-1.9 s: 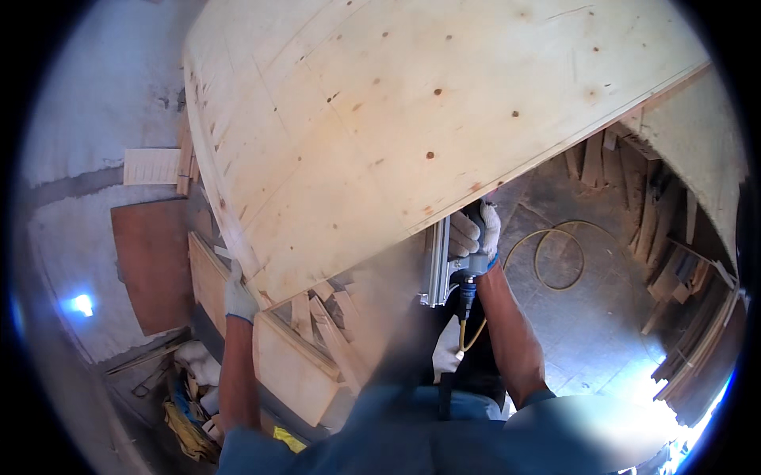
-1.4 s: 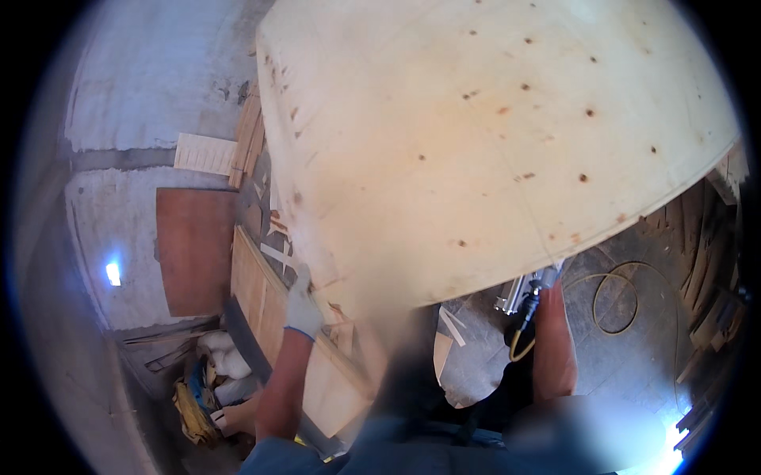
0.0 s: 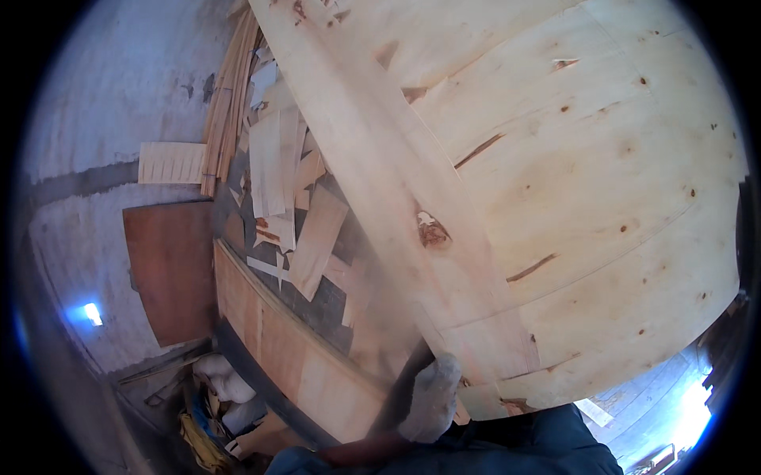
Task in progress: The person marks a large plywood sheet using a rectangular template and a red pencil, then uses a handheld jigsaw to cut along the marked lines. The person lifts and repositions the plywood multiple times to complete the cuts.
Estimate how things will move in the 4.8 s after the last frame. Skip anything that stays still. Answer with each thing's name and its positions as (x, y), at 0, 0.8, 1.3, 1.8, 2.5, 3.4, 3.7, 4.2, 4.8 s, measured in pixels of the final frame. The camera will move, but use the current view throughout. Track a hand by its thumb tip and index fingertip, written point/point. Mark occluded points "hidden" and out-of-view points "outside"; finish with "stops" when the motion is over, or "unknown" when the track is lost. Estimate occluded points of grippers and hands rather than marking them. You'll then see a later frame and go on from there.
large pale plywood sheet: (571, 154) (625, 50) (605, 1) (581, 0) outside outside outside outside outside
left hand: (464, 377)/(456, 378) (427, 329)/(440, 306) (422, 312)/(407, 293) (417, 327)/(431, 319) (517, 374)/(520, 358) (548, 340)/(553, 310) (556, 343)/(560, 314) (558, 345)/(556, 316) (552, 334)/(547, 309)
right hand: (554, 329)/(547, 333) (636, 320)/(632, 323) unknown

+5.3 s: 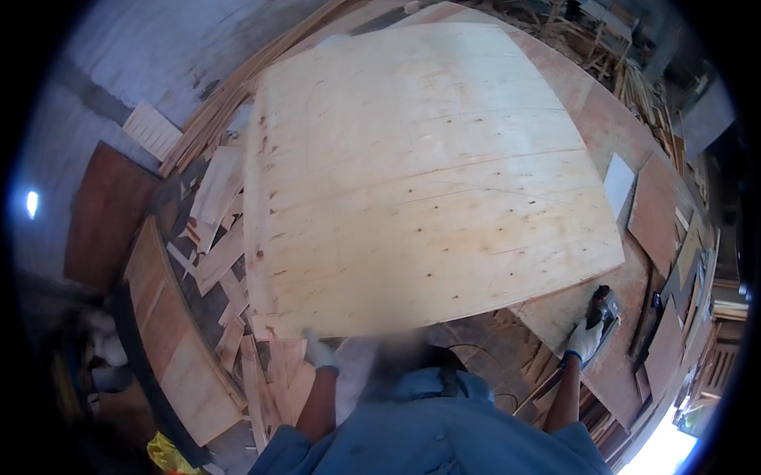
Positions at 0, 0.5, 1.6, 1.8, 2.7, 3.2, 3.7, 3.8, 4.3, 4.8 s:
large pale plywood sheet: (416, 164) (407, 164) (392, 172) (386, 178) (345, 179) (346, 172) (311, 177) (302, 178) (326, 164) (312, 174)
pneumatic nail gun with yellow hose: (601, 311) (599, 313) (590, 322) stops
left hand: (305, 329)/(314, 323) (307, 328)/(317, 321) (313, 323)/(323, 313) (325, 328)/(330, 316) (222, 293)/(233, 290) (206, 282)/(221, 281) (182, 243)/(195, 244) (180, 234)/(192, 235) (201, 246)/(213, 246) (208, 285)/(211, 274)
right hand: (586, 321)/(599, 318) (586, 321)/(600, 316) (537, 301)/(532, 305) (532, 291)/(522, 301) (455, 344)/(446, 329) (430, 359)/(420, 341) (339, 361)/(339, 342) (327, 360)/(327, 340) (322, 341)/(333, 330) (363, 362)/(364, 348)

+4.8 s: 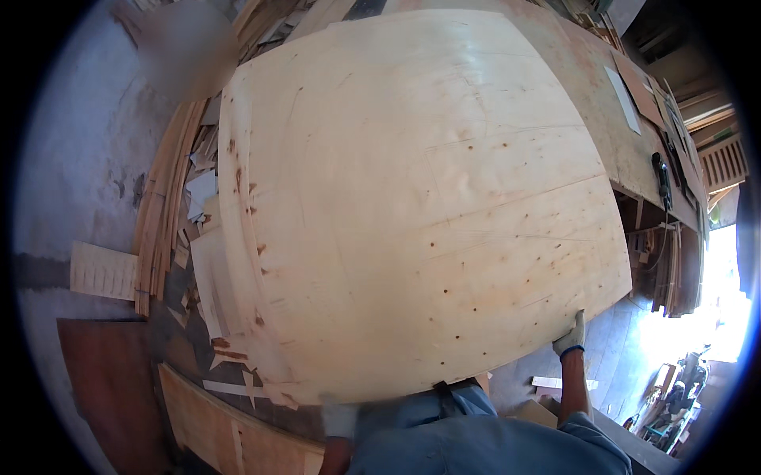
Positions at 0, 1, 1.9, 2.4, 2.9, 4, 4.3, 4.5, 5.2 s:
large pale plywood sheet: (404, 184) (313, 454) (365, 472) (433, 411) (397, 212) (374, 335) (315, 469) outside (329, 305)
left hand: (358, 398)/(345, 385) (104, 353)/(110, 328) (87, 323)/(96, 305) (125, 352)/(127, 336) (241, 348)/(249, 337) (155, 360)/(157, 342) (94, 341)/(106, 323) (86, 338)/(99, 321) (155, 344)/(163, 332)
right hand: (583, 310)/(566, 303) (654, 427)/(641, 388) (685, 422)/(671, 370) (645, 407)/(632, 369) (523, 360)/(503, 349) (599, 416)/(576, 389) (658, 424)/(644, 388) (671, 421)/(659, 377) (558, 425)/(548, 397)

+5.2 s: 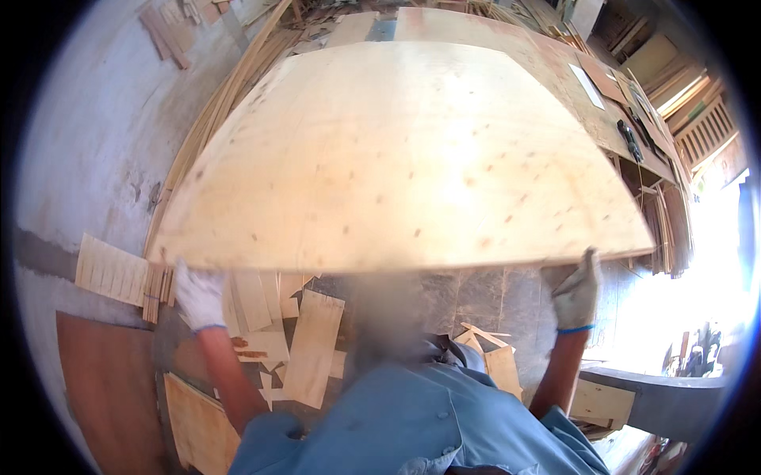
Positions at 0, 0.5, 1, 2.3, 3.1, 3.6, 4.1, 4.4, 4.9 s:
large pale plywood sheet: (398, 131) (400, 151) (385, 150) (369, 157) (372, 155) (374, 148) (375, 148) (374, 148) (374, 142)
left hand: (186, 260)/(198, 252) (240, 282)/(254, 275) (282, 300)/(300, 296) (222, 284)/(235, 280) (224, 292)/(238, 290) (222, 282)/(232, 287) (223, 282)/(235, 282) (222, 278)/(233, 280) (218, 270)/(231, 273)
right hand: (589, 262)/(569, 248) (492, 300)/(479, 299) (528, 277)/(518, 272) (498, 300)/(491, 295) (499, 311)/(492, 307) (497, 303)/(490, 300) (494, 303)/(486, 301) (493, 301)/(484, 299) (493, 290)/(484, 289)

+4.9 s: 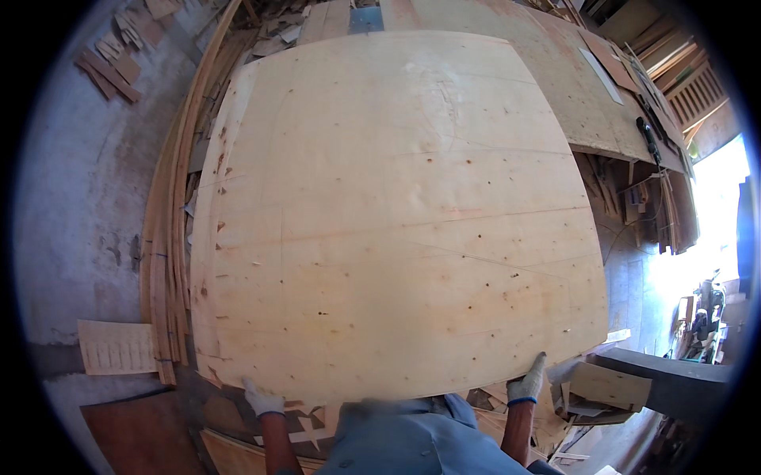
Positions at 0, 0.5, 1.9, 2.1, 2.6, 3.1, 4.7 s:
large pale plywood sheet: (390, 190) (391, 188) (388, 175) (390, 172) (388, 167) (388, 159) (389, 144)
left hand: (242, 377)/(253, 369) (242, 371)/(252, 363) (238, 357)/(249, 348) (238, 351)/(250, 342) (238, 344)/(250, 336) (233, 335)/(245, 328) (223, 315)/(234, 309)
right hand: (544, 354)/(533, 346) (546, 347)/(534, 340) (547, 328)/(536, 321) (547, 326)/(535, 318) (548, 320)/(536, 312) (542, 312)/(530, 305) (542, 294)/(531, 287)

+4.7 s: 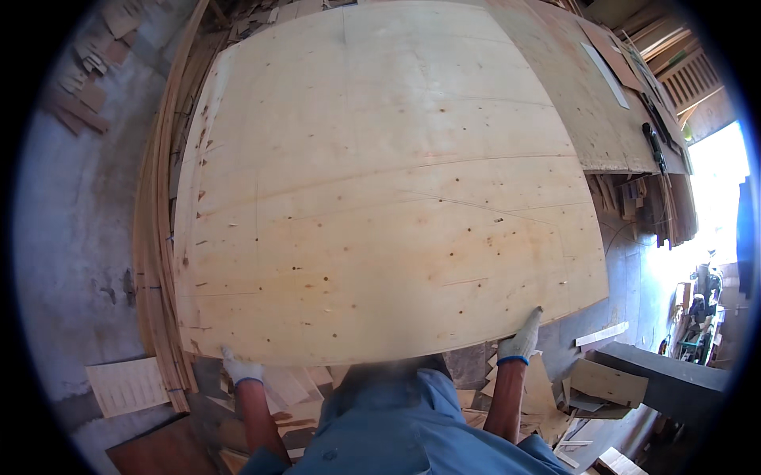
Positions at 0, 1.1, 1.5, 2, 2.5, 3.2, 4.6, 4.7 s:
large pale plywood sheet: (375, 157) (367, 150) (363, 145) (359, 144) (363, 142) (363, 138) (351, 120) (348, 117)
left hand: (221, 344)/(231, 335) (221, 341)/(231, 330) (221, 335)/(233, 322) (221, 329)/(233, 315) (221, 326)/(235, 315) (226, 320)/(238, 306) (242, 304)/(245, 296) (235, 297)/(244, 287)
right hand: (539, 308)/(528, 299) (540, 293)/(529, 286) (540, 283)/(529, 280) (538, 277)/(524, 272) (537, 271)/(524, 266) (527, 264)/(526, 256) (502, 252)/(492, 252) (502, 249)/(492, 248)

